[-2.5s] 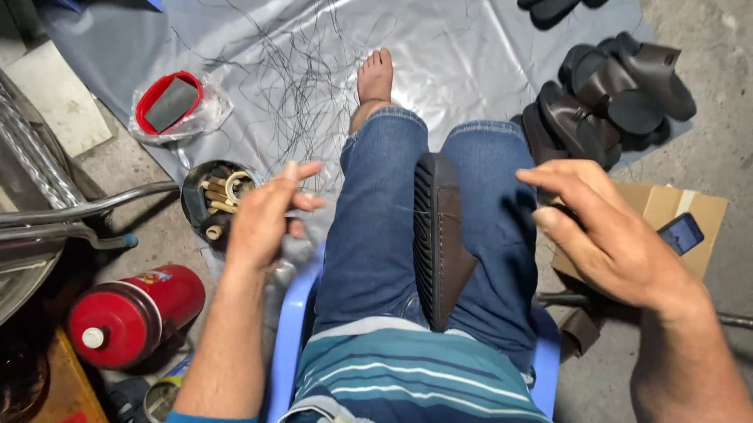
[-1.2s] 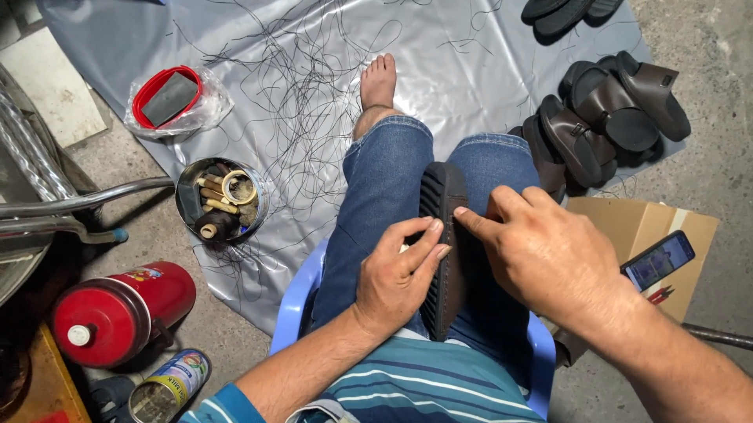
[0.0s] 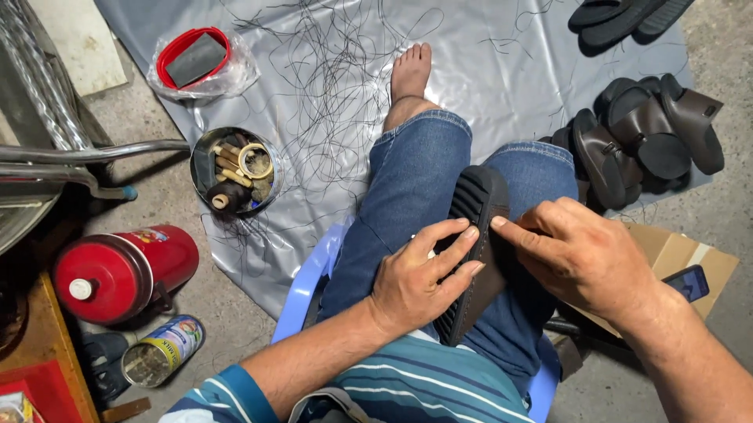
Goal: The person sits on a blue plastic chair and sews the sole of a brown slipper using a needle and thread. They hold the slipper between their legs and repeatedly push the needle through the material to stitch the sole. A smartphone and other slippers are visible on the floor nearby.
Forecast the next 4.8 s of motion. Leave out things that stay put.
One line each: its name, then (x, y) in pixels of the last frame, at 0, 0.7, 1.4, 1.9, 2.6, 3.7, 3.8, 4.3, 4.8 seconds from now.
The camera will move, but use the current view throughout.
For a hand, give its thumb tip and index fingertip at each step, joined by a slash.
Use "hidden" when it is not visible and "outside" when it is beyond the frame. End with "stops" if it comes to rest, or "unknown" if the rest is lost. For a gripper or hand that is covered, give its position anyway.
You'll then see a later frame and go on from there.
brown slipper with black sole: (473, 256) (465, 253) (471, 251) (478, 258) (494, 259) (494, 260) (491, 259) (487, 259) (484, 247)
sewing awl needle: (499, 231) hidden hidden hidden (521, 229) (545, 220) (547, 223) (592, 221) (502, 218)
black sewing thread: hidden hidden hidden hidden (509, 256) (499, 217) (499, 217) hidden hidden
left hand: (475, 261)/(473, 234) (466, 263)/(467, 232) (442, 217)/(451, 203) (462, 240)/(496, 211) (493, 269)/(491, 261) (486, 278)/(481, 202) (472, 252)/(478, 202) (325, 146)/(337, 162) (478, 250)/(471, 217)
right hand: (523, 241)/(495, 218) (496, 226)/(491, 215) (515, 243)/(489, 219) (594, 260)/(556, 210) (526, 234)/(556, 255) (527, 214)/(516, 209) (520, 210)/(515, 207) (596, 239)/(575, 185) (539, 234)/(499, 207)

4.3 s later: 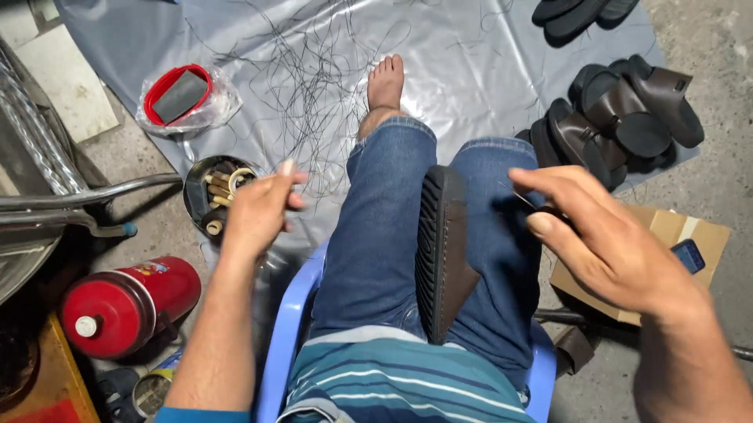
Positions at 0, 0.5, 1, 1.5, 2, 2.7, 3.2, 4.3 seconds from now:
brown slipper with black sole: (445, 254) (442, 244) (441, 246) (441, 248) (433, 246) (423, 248) (430, 251) (448, 256)
sewing awl needle: (535, 207) (461, 213) hidden hidden hidden hidden hidden (502, 208)
left hand: (291, 164)/(307, 178) (442, 247)/(431, 216) (440, 246)/(432, 217) (441, 248)/(433, 218) (438, 246)/(431, 222) (378, 237)/(383, 234) (419, 229)/(443, 200) (452, 206)/(457, 199)
right hand: (540, 223)/(517, 174) (499, 225)/(456, 204) (496, 225)/(453, 204) (499, 226)/(455, 207) (487, 221)/(453, 206) (474, 227)/(454, 207) (471, 227)/(452, 205) (479, 205)/(471, 203)

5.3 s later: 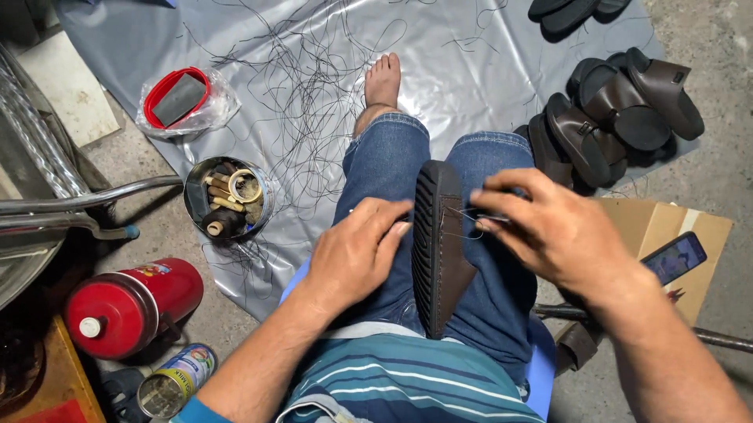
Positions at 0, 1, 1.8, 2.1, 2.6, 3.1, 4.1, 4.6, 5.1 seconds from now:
brown slipper with black sole: (442, 249) (442, 249) (437, 247) (437, 248) (433, 244) (423, 243) (434, 245) (439, 248) (447, 256)
sewing awl needle: (492, 217) (529, 201) (456, 202) (457, 205) (452, 204) (435, 199) hidden hidden hidden
black sewing thread: (464, 216) (445, 199) (468, 214) hidden hidden hidden hidden hidden hidden
left hand: (404, 228)/(411, 204) (293, 174)/(304, 195) (435, 232)/(425, 205) (435, 232)/(428, 205) (435, 232)/(428, 211) (425, 234)/(423, 210) (404, 204)/(416, 159) (406, 221)/(456, 180) (466, 218)/(465, 173)
right hand: (483, 233)/(472, 195) (541, 217)/(512, 188) (497, 210)/(449, 193) (491, 210)/(451, 194) (476, 208)/(446, 195) (452, 205)/(445, 192) (462, 217)/(447, 194) (493, 235)/(458, 193) (547, 228)/(498, 188)

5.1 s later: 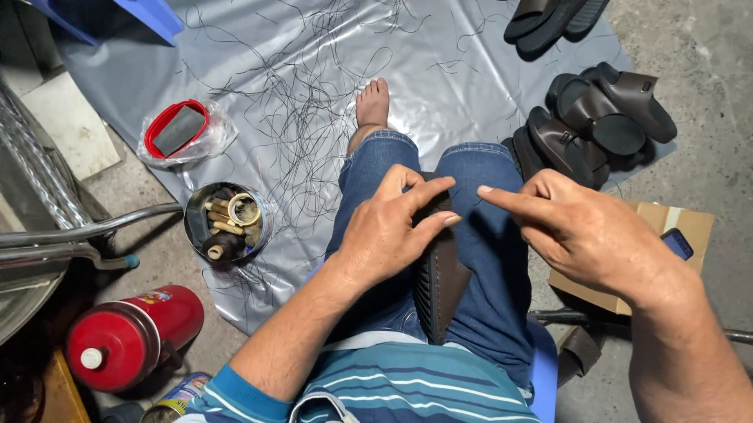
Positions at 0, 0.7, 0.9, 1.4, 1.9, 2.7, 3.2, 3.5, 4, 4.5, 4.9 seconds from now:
brown slipper with black sole: (440, 258) (437, 261) (437, 262) (435, 257) (433, 258) (431, 248) (430, 249) (424, 248) (426, 247) (427, 246) (432, 250)
sewing awl needle: hidden (466, 216) (460, 222) (479, 206) (454, 192) (446, 202) (444, 205) (440, 204) (432, 201) hidden hidden
black sewing thread: hidden (448, 213) (447, 230) (450, 219) hidden hidden hidden hidden hidden hidden hidden
left hand: (454, 221)/(450, 180) (431, 235)/(439, 227) (431, 239)/(437, 232) (395, 231)/(402, 213) (419, 265)/(413, 208) (396, 219)/(386, 193) (427, 236)/(420, 213) (429, 238)/(420, 210) (367, 234)/(373, 227) (406, 217)/(408, 183) (437, 227)/(439, 177)
right hand: (530, 226)/(481, 192) (464, 220)/(464, 223) (456, 235)/(466, 229) (469, 213)/(466, 190) (439, 187)/(436, 182) (477, 220)/(442, 197) (475, 210)/(439, 195) (459, 207)/(435, 198) (451, 214)/(438, 193) (453, 216)/(432, 192) (538, 218)/(487, 179)

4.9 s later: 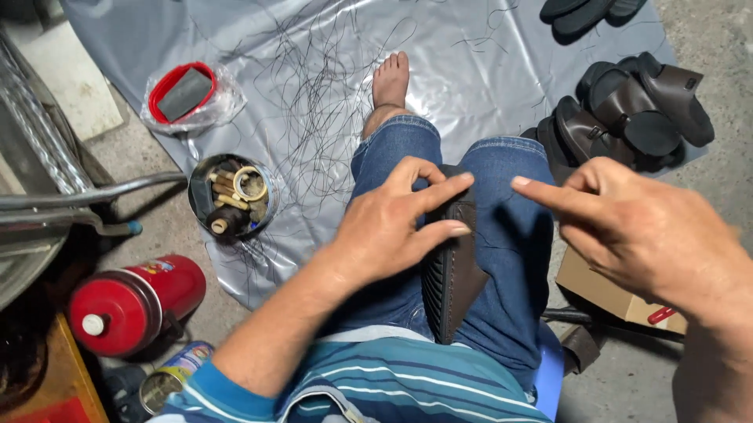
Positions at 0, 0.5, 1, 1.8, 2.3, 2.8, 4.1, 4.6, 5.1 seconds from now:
sewing awl needle: hidden hidden hidden hidden (473, 212) (471, 208) hidden hidden (511, 212)
left hand: (462, 231)/(469, 177) (451, 212)/(454, 206) (429, 227)/(430, 183) (402, 215)/(421, 202) (437, 234)/(444, 174) (445, 235)/(452, 180) (435, 222)/(444, 212) (420, 222)/(459, 181) (484, 237)/(488, 201)
right hand: (572, 228)/(520, 181) (476, 228)/(477, 233) (515, 229)/(516, 230) (575, 72)/(545, 76) (506, 234)/(474, 206) (508, 222)/(470, 204) (470, 224)/(462, 201) (497, 242)/(465, 203) (567, 242)/(515, 202)

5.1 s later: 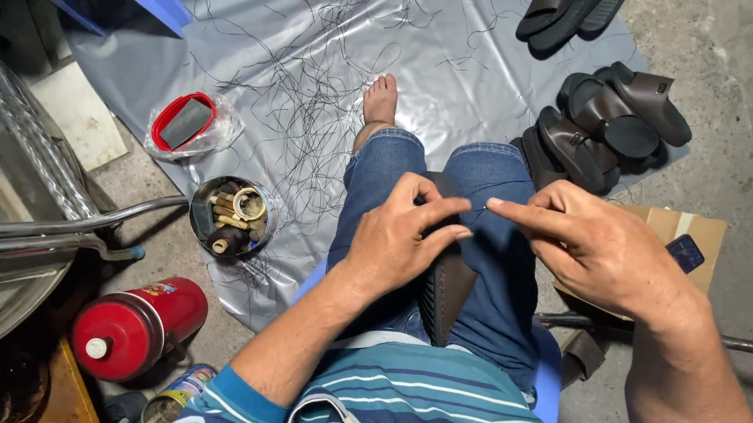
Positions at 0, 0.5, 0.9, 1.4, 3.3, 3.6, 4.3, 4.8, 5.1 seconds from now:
sewing awl needle: (489, 210) (472, 206) (465, 215) hidden hidden hidden hidden hidden hidden
red thread snips: (665, 302) (665, 302) (665, 302) (665, 302) hidden hidden (492, 222) (469, 219) (468, 231)
black sewing thread: (482, 195) (453, 201) (448, 203) (431, 229) (506, 214) (484, 212) (433, 208) hidden hidden
left hand: (466, 235)/(467, 202) (437, 196)/(440, 198) (432, 190)/(434, 192) (403, 240)/(407, 235) (479, 211)/(484, 200) (437, 206)/(433, 208) (426, 203)/(425, 208) (375, 158)/(391, 170) (404, 225)/(413, 213)
right hand: (542, 236)/(492, 201) (484, 212)/(469, 194) (490, 216)/(462, 205) (447, 247)/(453, 236) unknown

